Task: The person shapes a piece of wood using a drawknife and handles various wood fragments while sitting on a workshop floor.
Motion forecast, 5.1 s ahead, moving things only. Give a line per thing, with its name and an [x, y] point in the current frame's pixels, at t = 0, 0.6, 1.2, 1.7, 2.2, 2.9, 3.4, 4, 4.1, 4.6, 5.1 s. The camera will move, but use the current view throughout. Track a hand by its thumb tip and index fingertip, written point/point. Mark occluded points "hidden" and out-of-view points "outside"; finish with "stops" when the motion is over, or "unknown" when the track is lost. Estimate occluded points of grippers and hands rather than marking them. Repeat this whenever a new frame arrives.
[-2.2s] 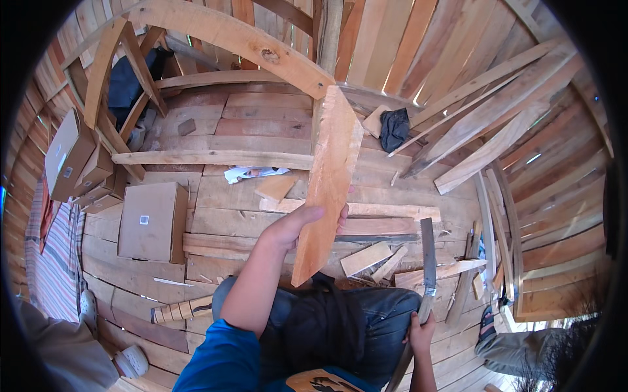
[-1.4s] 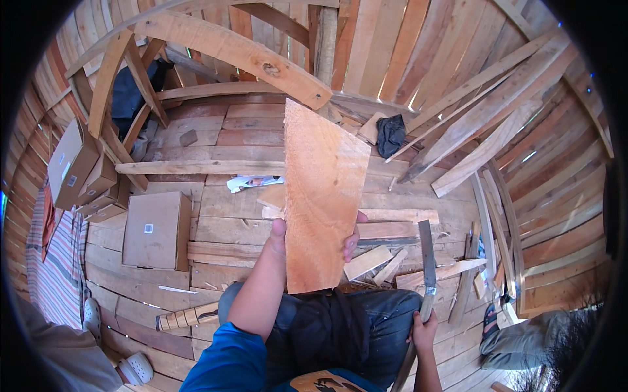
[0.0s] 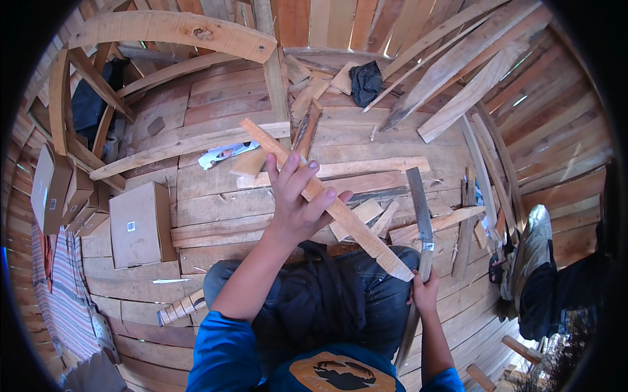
short wooden board with angled end: [329, 201] [340, 192] [351, 190] [355, 186] stops
long-handled hand saw: [428, 246] [448, 242] [414, 211] [406, 206] [405, 203] [402, 199] stops
left hand: [349, 194]/[334, 193] [348, 219]/[330, 170] [365, 205]/[352, 170] [373, 200]/[353, 169] [372, 199]/[354, 168] [376, 197]/[353, 168] [375, 198]/[355, 168] [376, 200]/[355, 170] [377, 198]/[355, 169] [375, 195]/[354, 167] [380, 195]/[355, 165]
right hand: [414, 270]/[417, 271] [440, 269]/[435, 269] [416, 234]/[415, 230] [411, 229]/[412, 229] [410, 227]/[411, 226] [406, 221]/[409, 220] [403, 219]/[406, 219] [404, 225]/[407, 223] [403, 221]/[405, 220] [404, 221]/[405, 217] [408, 223]/[410, 220]

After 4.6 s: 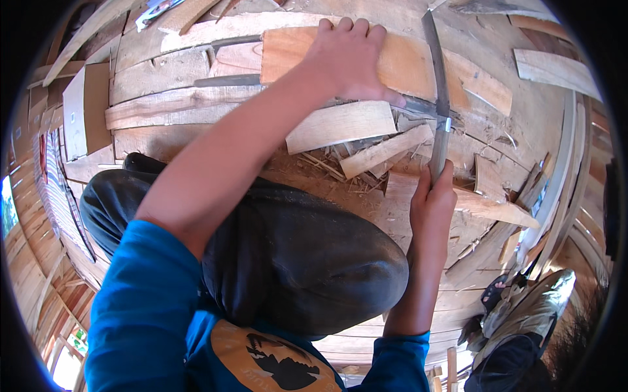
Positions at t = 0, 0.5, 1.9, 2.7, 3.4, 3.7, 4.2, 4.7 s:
short wooden board with angled end: [358, 61] [361, 60] [356, 55] [359, 47] [357, 52] stops
long-handled hand saw: [444, 123] [448, 128] [446, 143] [443, 123] [443, 169] [443, 119] [444, 108] [446, 111]
left hand: [396, 98]/[376, 34] [403, 102]/[377, 31] [396, 100]/[372, 31] [392, 92]/[366, 23] [395, 95]/[367, 26] [394, 92]/[369, 25] [394, 93]/[368, 26] [402, 101]/[375, 29]
right hand: [426, 169]/[434, 163] [432, 178]/[439, 174] [428, 190]/[433, 184] [425, 166]/[434, 164] [422, 205]/[429, 196] [424, 163]/[429, 160] [429, 156]/[435, 151] [430, 155]/[436, 153]

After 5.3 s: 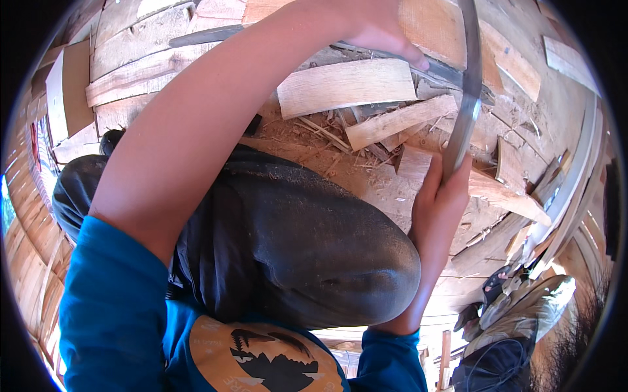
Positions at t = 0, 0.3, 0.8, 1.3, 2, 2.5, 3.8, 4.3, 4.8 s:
short wooden board with angled end: [371, 12] [373, 13] [370, 14] [380, 17] [376, 15] [376, 15] [376, 15] [376, 15] [341, 22]
long-handled hand saw: [471, 108] [473, 89] [471, 84] [470, 99] [473, 90] [461, 85] [474, 95] [463, 89] [434, 85]
left hand: [417, 56]/outside [415, 55]/outside [412, 56]/outside [428, 61]/outside [155, 84]/[126, 98] [85, 190]/[63, 197] [78, 361]/[63, 334] [122, 162]/[82, 93] [313, 63]/outside
right hand: [440, 157]/[447, 151] [443, 144]/[453, 138] [438, 138]/[443, 135] [442, 142]/[447, 140] [447, 141]/[457, 134] [435, 136]/[439, 131] [444, 143]/[447, 143] [437, 138]/[440, 136] [419, 127]/[421, 126]

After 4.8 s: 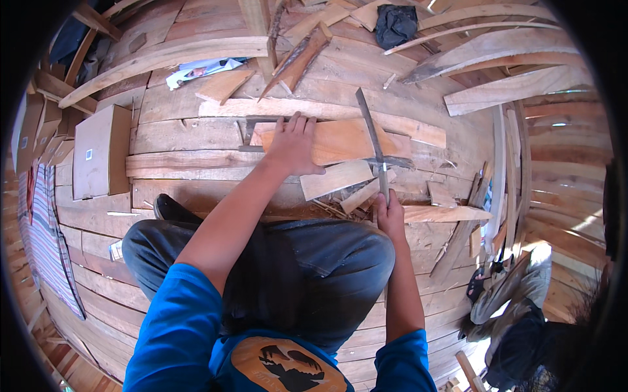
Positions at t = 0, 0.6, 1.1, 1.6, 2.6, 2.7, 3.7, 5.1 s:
long-handled hand saw: [383, 168] [382, 165] [384, 162] [388, 172] [382, 179] [383, 178] [394, 185] [397, 171]
left hand: [319, 168]/[311, 117] [327, 164]/[307, 118] [330, 162]/[307, 118] [326, 163]/[306, 119] [332, 161]/[321, 117] [333, 160]/[323, 117] [333, 153]/[318, 118] [346, 155]/[339, 115]
right hand: [380, 194]/[381, 194] [380, 192]/[381, 195] [382, 191]/[384, 192] [388, 204]/[390, 206] [378, 205]/[380, 208] [378, 205]/[380, 208] [391, 215]/[394, 217] [389, 202]/[392, 200]

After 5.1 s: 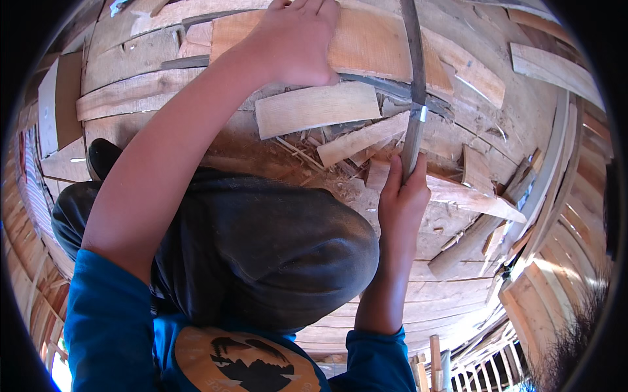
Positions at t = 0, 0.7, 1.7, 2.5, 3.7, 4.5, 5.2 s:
long-handled hand saw: [419, 113] [457, 189] [426, 142] [427, 149] [420, 201] [430, 159] [420, 153]
left hand: [331, 70]/[326, 6] [320, 66]/[326, 6] [326, 65]/[335, 18] [331, 68]/[340, 20] [329, 69]/[328, 13] [332, 69]/[325, 4] [331, 73]/[325, 1]
right hand: [397, 158]/[401, 156] [438, 229]/[431, 213] [419, 198]/[441, 182] [417, 196]/[433, 179] [411, 234]/[422, 227] [425, 193]/[432, 190] [416, 186]/[424, 177]

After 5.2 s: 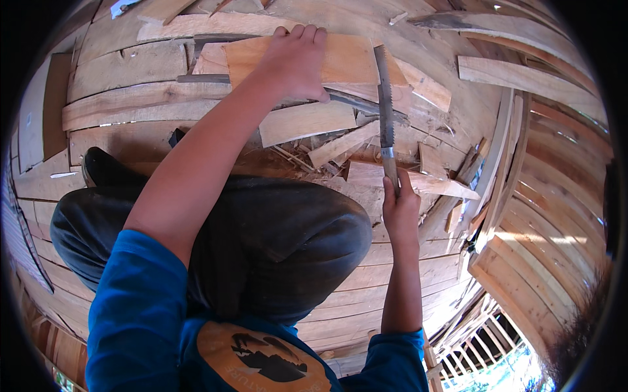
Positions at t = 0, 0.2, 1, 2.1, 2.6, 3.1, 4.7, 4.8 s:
short wooden board with angled end: [314, 61] [309, 58] [309, 59] [314, 62] [298, 59] [182, 93] [39, 94] [87, 64]
long-handled hand saw: [388, 153] [386, 150] [399, 125] [401, 122] [383, 148] [325, 186] [362, 180] [362, 181]
left hand: [319, 94]/[318, 33] [321, 92]/[318, 33] [322, 93]/[316, 36] [325, 91]/[319, 41] [302, 89]/[319, 27] [172, 150]/[187, 52] [36, 248]/[123, 64] [87, 227]/[140, 31]
right hand: [387, 179]/[392, 171] [379, 171]/[385, 166] [403, 153]/[411, 148] [403, 152]/[411, 145] [379, 181]/[384, 175] [316, 225]/[332, 208] [324, 219]/[332, 220] [324, 220]/[331, 221]

